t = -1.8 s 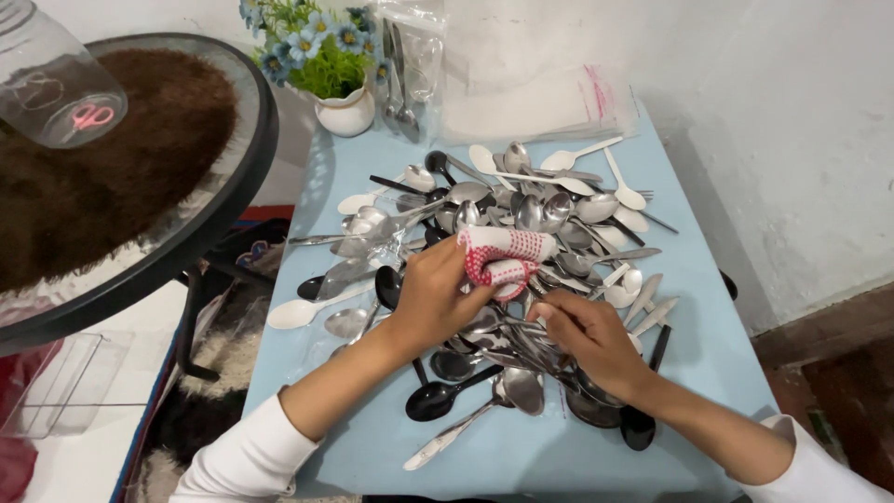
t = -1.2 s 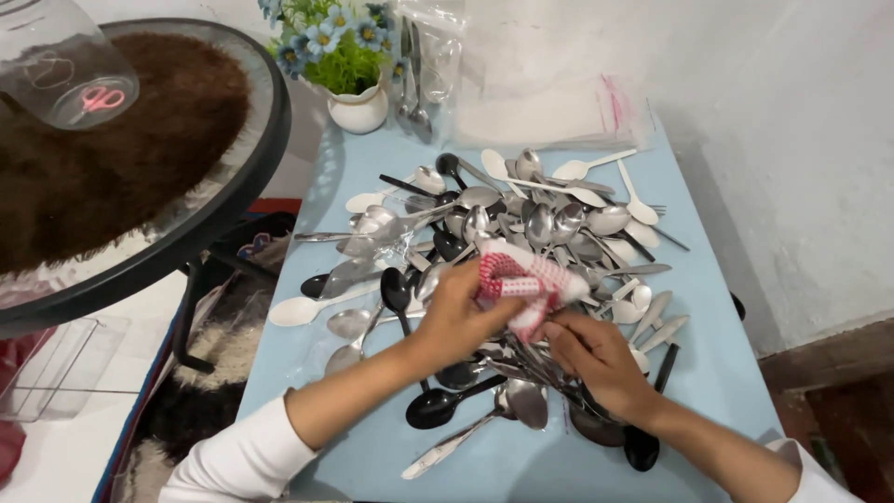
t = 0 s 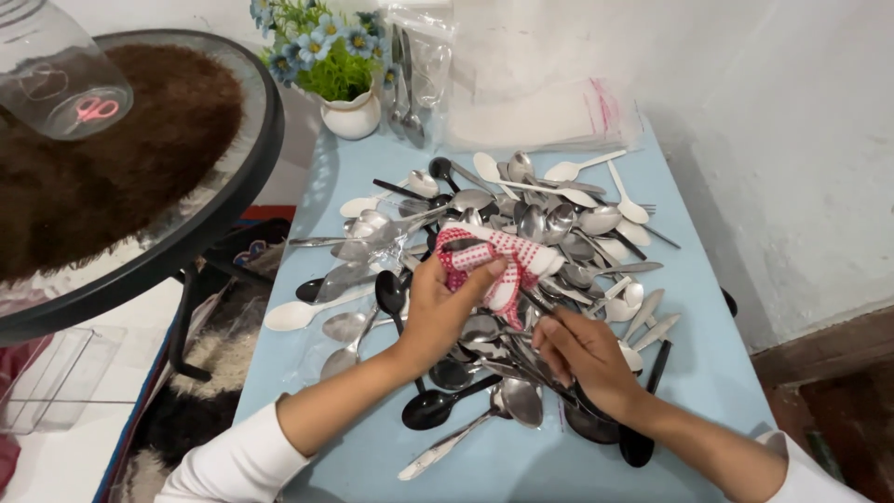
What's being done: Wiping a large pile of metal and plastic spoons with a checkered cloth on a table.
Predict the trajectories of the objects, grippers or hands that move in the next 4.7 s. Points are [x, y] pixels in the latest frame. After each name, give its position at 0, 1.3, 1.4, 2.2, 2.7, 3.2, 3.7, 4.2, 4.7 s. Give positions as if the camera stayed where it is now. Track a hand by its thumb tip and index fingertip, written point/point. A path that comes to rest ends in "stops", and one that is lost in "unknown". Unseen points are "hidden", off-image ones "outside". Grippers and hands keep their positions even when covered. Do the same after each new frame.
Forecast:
red and white checkered cloth: [496, 263] [544, 350] [545, 349] [541, 308] [517, 287] [503, 273] [513, 305] [519, 307] [510, 290]
metal spoon: [532, 295] [579, 309] [584, 307] [553, 316] [536, 321] [538, 295] [539, 303] [540, 311] [541, 319]
left hand: [501, 264]/[495, 286] [550, 361]/[532, 355] [547, 361]/[529, 353] [546, 347]/[542, 296] [518, 304]/[512, 294] [507, 291]/[488, 274] [501, 315]/[510, 309] [524, 324]/[520, 305] [523, 315]/[509, 287]
right hand: [546, 321]/[535, 352] [561, 336]/[539, 321] [565, 332]/[541, 319] [547, 352]/[524, 342] [549, 328]/[548, 353] [550, 316]/[540, 342] [551, 336]/[551, 340] [550, 346]/[543, 371] [551, 332]/[548, 355]

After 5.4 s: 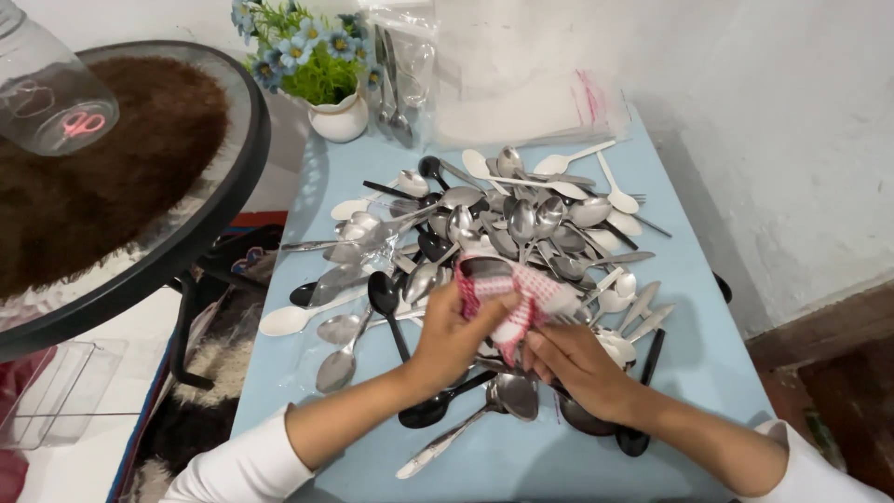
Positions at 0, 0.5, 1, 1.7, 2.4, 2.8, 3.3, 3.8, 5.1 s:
red and white checkered cloth: [510, 299] [510, 303] [539, 340] [547, 364] [528, 286] [501, 298] [495, 298] [516, 301] [514, 298]
metal spoon: [514, 298] [491, 264] [535, 256] [613, 263] hidden hidden hidden [538, 303] [537, 309]
left hand: [512, 300]/[519, 303] [509, 296]/[516, 295] [546, 343]/[550, 334] [558, 365]/[559, 356] [531, 336]/[523, 309] [489, 263]/[490, 298] [495, 272]/[492, 297] [529, 313]/[527, 299] [518, 307]/[519, 298]
right hand: [532, 336]/[525, 370] [530, 376]/[531, 340] [532, 364]/[541, 281] [593, 287]/[556, 284] [562, 314]/[553, 307] [547, 329]/[542, 336] [545, 324]/[541, 332] [553, 329]/[549, 337] [548, 332]/[530, 331]

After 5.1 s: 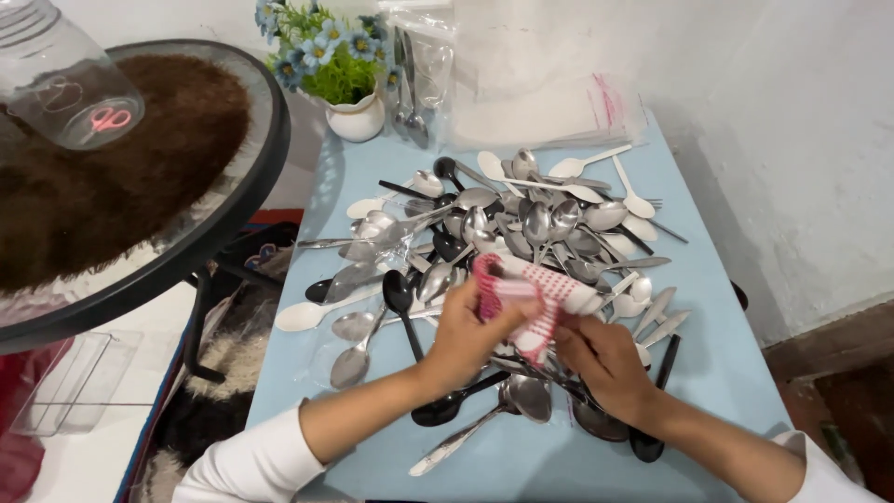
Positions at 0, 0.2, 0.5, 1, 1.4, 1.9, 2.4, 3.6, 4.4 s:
red and white checkered cloth: [531, 299] [534, 302] [531, 297] [516, 284] [531, 294] [533, 302] [518, 287] [514, 269] [490, 250]
metal spoon: [552, 310] [550, 307] [546, 312] [539, 320] [544, 310] [547, 301] [549, 319] [543, 308] [540, 296]
left hand: [535, 308]/[536, 299] [529, 301]/[535, 304] [530, 304]/[537, 297] [497, 274]/[513, 295] [513, 285]/[524, 308] [545, 314]/[541, 304] [520, 292]/[519, 284] [514, 285]/[516, 264] [487, 263]/[487, 249]
right hand: [562, 334]/[544, 332] [565, 332]/[563, 350] [562, 334]/[550, 338] [556, 338]/[546, 353] [559, 331]/[561, 359] [562, 330]/[555, 345] [557, 339]/[549, 343] [557, 328]/[542, 325] [560, 325]/[538, 339]

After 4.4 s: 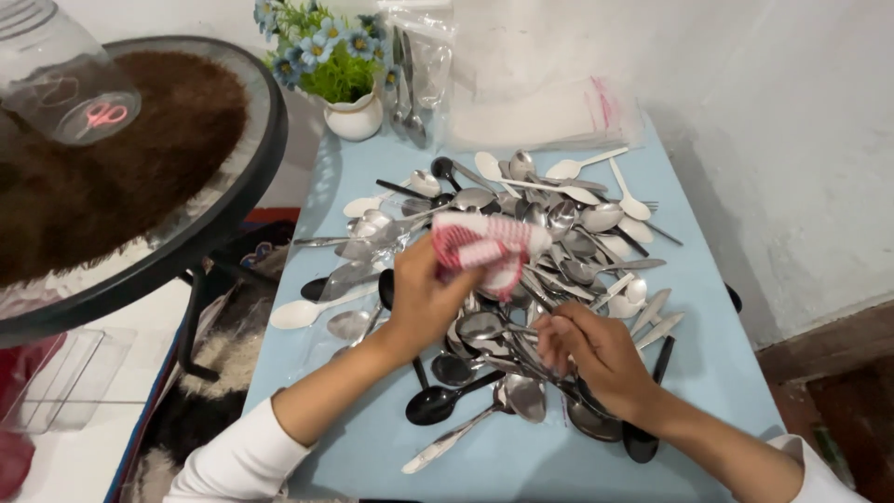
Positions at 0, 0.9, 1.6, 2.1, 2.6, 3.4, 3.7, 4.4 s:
red and white checkered cloth: [487, 247] [546, 314] [551, 343] [534, 278] [534, 293] [527, 299] [493, 267] [485, 272]
metal spoon: [536, 293] [525, 273] [585, 324] [643, 270] [579, 319] [542, 301] [528, 295] [528, 297]
left hand: [485, 260]/[484, 246] [552, 327]/[540, 319] [554, 350]/[536, 347] [534, 315]/[534, 286] [537, 317]/[528, 299] [549, 326]/[531, 294] [495, 261]/[499, 257] [487, 273]/[491, 281]
right hand: [557, 323]/[534, 337] [558, 390]/[597, 307] [572, 336]/[542, 318] [672, 263]/[631, 258] [561, 312]/[564, 309] [560, 325]/[556, 325] [546, 319]/[535, 300] [568, 313]/[553, 301]

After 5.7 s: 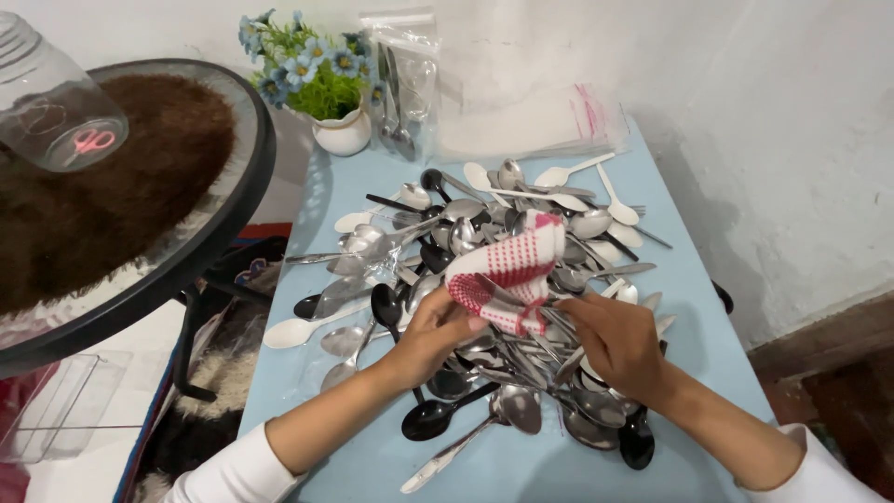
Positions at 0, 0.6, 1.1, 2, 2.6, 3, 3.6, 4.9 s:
metal spoon: [552, 298] [540, 315] [540, 321] [540, 289] [536, 296] [539, 306] stops
left hand: [497, 315]/[503, 285] [513, 337]/[498, 290] [521, 330]/[505, 273] [514, 266]/[506, 254] [497, 282]/[505, 262] [491, 264]/[506, 276] [505, 261]/[506, 273] [510, 282]/[507, 266]
right hand: [577, 316]/[557, 306] [567, 330]/[542, 316] [574, 331]/[553, 314] [555, 303]/[540, 300] [560, 313]/[550, 322] [555, 316]/[549, 330] [556, 311]/[549, 322] [564, 323]/[546, 310]

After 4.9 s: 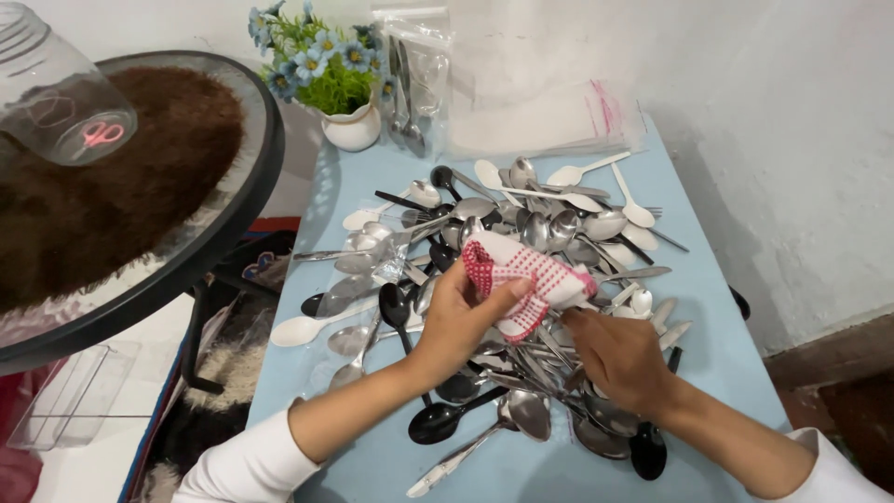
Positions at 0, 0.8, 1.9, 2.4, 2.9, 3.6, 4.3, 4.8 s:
red and white checkered cloth: [524, 281] [553, 306] [536, 293] [544, 291] [523, 295] [544, 306] [547, 352] [567, 349]
metal spoon: [559, 312] [550, 309] [565, 319] [553, 324] [551, 328] [528, 285] [562, 306] [594, 249]
left hand: [525, 288]/[521, 271] [537, 317]/[552, 306] [541, 292]/[530, 284] [542, 328]/[536, 270] [526, 306]/[524, 279] [543, 309]/[546, 301] [560, 367]/[559, 356] [571, 351]/[572, 317]
right hand: [578, 330]/[560, 316] [573, 342]/[564, 355] [569, 321]/[560, 308] [560, 338]/[537, 329] [553, 337]/[524, 340] [575, 359]/[572, 380] [551, 350]/[542, 320] [591, 285]/[579, 302]

